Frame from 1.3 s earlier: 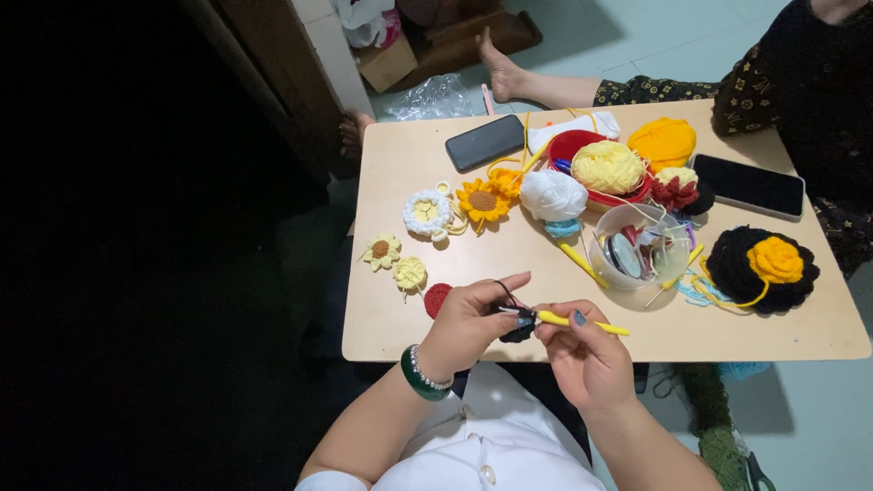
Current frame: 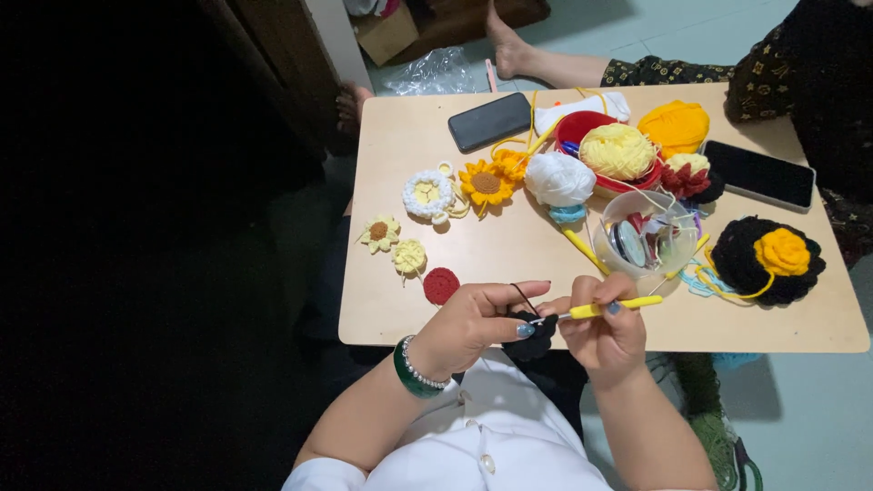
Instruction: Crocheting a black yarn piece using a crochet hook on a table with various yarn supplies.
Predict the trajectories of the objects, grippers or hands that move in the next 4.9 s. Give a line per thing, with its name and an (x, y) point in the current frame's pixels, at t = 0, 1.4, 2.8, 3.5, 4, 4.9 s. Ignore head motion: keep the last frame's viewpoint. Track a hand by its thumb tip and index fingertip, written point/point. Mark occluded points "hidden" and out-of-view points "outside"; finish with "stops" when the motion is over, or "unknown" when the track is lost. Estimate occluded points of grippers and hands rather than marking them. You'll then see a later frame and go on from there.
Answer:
yellow-handled crochet hook: (600, 310) (588, 371) (583, 295) (603, 300) (571, 291) (577, 292)
small black crochet piece: (528, 337) (513, 309) (532, 291) (531, 302) (538, 307) (521, 306)
left hand: (528, 337)/(542, 287) (503, 313)/(531, 285) (548, 309)/(528, 238) (534, 329)/(539, 231) (540, 301)/(526, 239) (530, 295)/(526, 226)
right hand: (611, 301)/(607, 298) (560, 369)/(545, 358) (587, 281)/(571, 278) (607, 293)/(589, 301) (582, 282)/(568, 278) (579, 281)/(561, 277)

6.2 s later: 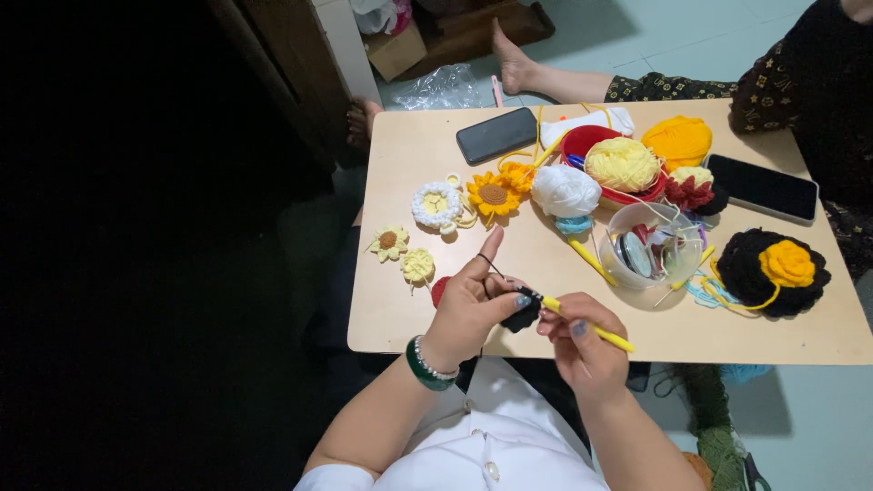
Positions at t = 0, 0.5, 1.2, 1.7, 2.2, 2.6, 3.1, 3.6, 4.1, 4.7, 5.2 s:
yellow-handled crochet hook: (580, 322) (605, 353) (622, 353) (595, 327) (581, 325) (593, 348) (606, 357) (581, 334) (596, 315) (596, 329) (596, 333)
small black crochet piece: (521, 311) (506, 335) (501, 332) (518, 321) (522, 316) (496, 337) (488, 346) (522, 327) (543, 326) (537, 329) (545, 326)
left hand: (522, 300)/(494, 232) (506, 332)/(511, 251) (503, 336)/(517, 326) (524, 323)/(528, 252) (522, 315)/(484, 249) (496, 330)/(510, 255) (484, 339)/(543, 286) (532, 328)/(524, 254) (522, 319)/(518, 265) (522, 321)/(513, 252) (526, 325)/(522, 257)
right hand: (576, 316)/(565, 309) (589, 361)/(572, 354) (622, 373)/(593, 359) (604, 323)/(583, 319) (597, 322)/(578, 311) (590, 356)/(576, 338) (601, 368)/(580, 359) (584, 324)/(562, 328) (602, 308)/(589, 303) (596, 323)/(578, 323) (592, 322)/(580, 318)

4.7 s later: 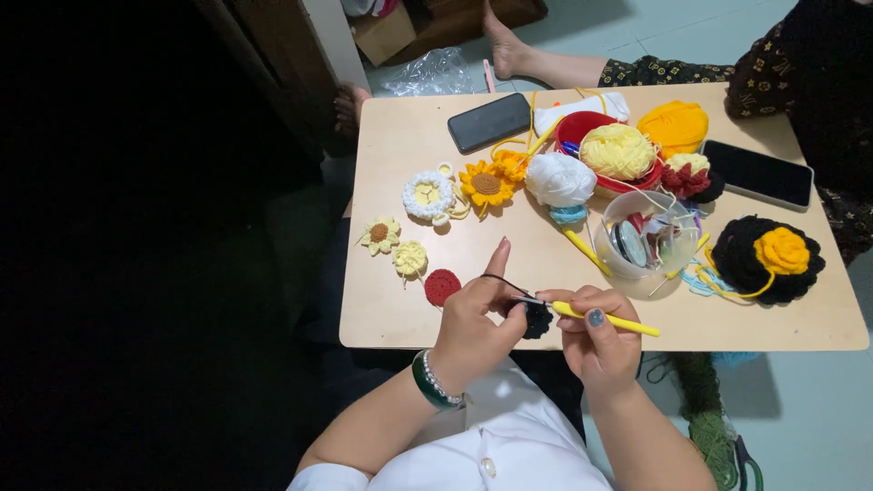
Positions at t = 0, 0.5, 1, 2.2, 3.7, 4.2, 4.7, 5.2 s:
yellow-handled crochet hook: (592, 316) (592, 320) (592, 302) (568, 351) (577, 309) (586, 324) (591, 309) (615, 316)
left hand: (517, 310)/(507, 240) (521, 314)/(515, 245) (510, 320)/(519, 261) (504, 308)/(524, 254) (532, 311)/(536, 270) (538, 310)/(524, 265) (516, 323)/(522, 262) (508, 322)/(530, 267)
right hand: (591, 310)/(574, 311) (588, 309)/(575, 305) (606, 296)/(592, 297) (543, 348)/(532, 346) (583, 302)/(568, 299) (581, 318)/(573, 309) (604, 306)/(598, 301) (608, 315)/(594, 316)

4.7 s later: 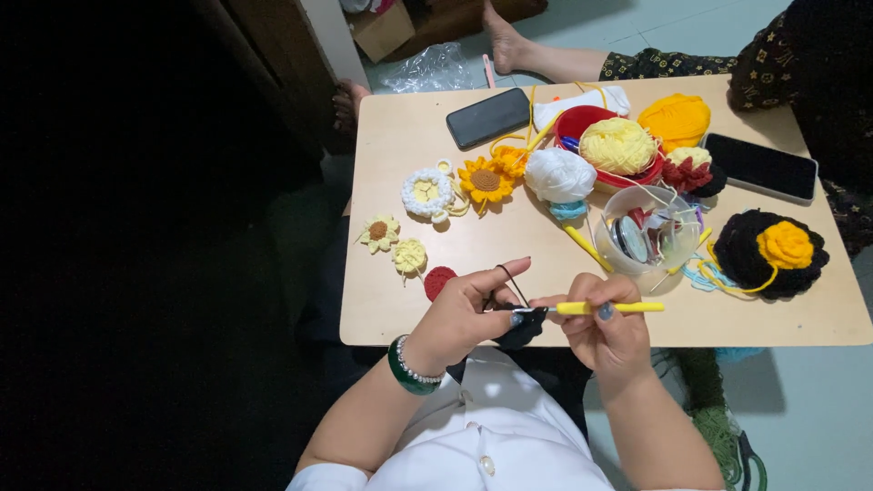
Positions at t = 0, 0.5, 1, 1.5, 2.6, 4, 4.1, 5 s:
yellow-handled crochet hook: (592, 308) (615, 315) (542, 343) (576, 364) (559, 346) (543, 357) (545, 359) (580, 304)
small black crochet piece: (521, 327) (518, 325) (519, 311) (502, 297) (531, 322) (521, 330) (518, 332) (539, 322)
left hand: (517, 322)/(522, 262) (508, 321)/(530, 266) (517, 319)/(521, 261) (499, 304)/(508, 298) (529, 326)/(498, 251) (514, 334)/(518, 320) (506, 334)/(515, 319) (536, 328)/(530, 260)
right hand: (605, 304)/(598, 300) (609, 314)/(595, 315) (525, 335)/(524, 327) (567, 372)/(545, 351) (549, 333)/(531, 329) (522, 342)/(523, 349) (523, 354)/(521, 349) (605, 298)/(587, 302)

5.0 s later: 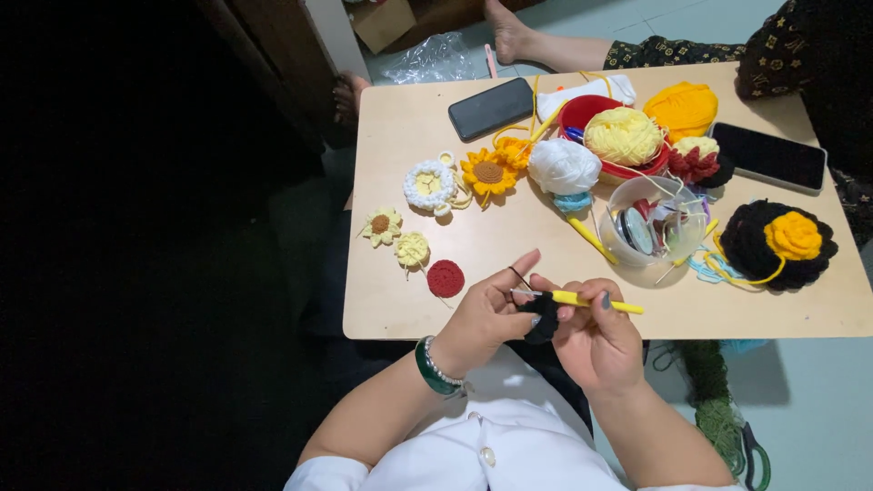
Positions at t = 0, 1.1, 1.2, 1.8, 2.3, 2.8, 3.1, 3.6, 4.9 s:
yellow-handled crochet hook: (580, 300) (609, 327) (610, 327) (564, 358) (563, 358) (583, 315) (583, 312) (587, 300) (573, 308)
small black crochet piece: (539, 318) (523, 351) (522, 352) (537, 332) (512, 307) (544, 314) (530, 314) (534, 319) (524, 326)
left hand: (536, 324)/(530, 257) (515, 345)/(559, 292) (515, 344)/(561, 293) (537, 337)/(539, 314) (506, 313)/(516, 301) (533, 310)/(557, 268) (533, 319)/(549, 273) (544, 327)/(552, 272) (526, 319)/(543, 270)
right hand: (604, 294)/(587, 297) (620, 322)/(610, 327) (618, 325)/(609, 330) (539, 345)/(533, 336) (542, 349)/(539, 346) (603, 312)/(572, 299) (587, 302)/(566, 300) (582, 293)/(570, 288) (577, 299)/(564, 292)

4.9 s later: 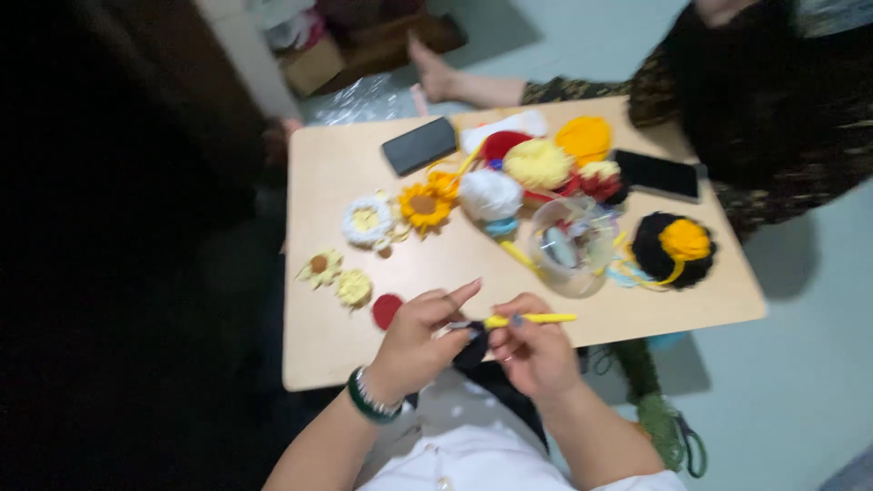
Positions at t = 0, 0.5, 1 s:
yellow-handled crochet hook: (516, 321) (541, 320) (528, 318)
small black crochet piece: (471, 344) (493, 336) (482, 334)
left hand: (471, 336)/(482, 288) (483, 365)/(490, 297) (497, 369)/(487, 280)
right hand: (518, 312)/(506, 307) (550, 314)/(533, 311) (533, 312)/(518, 310)

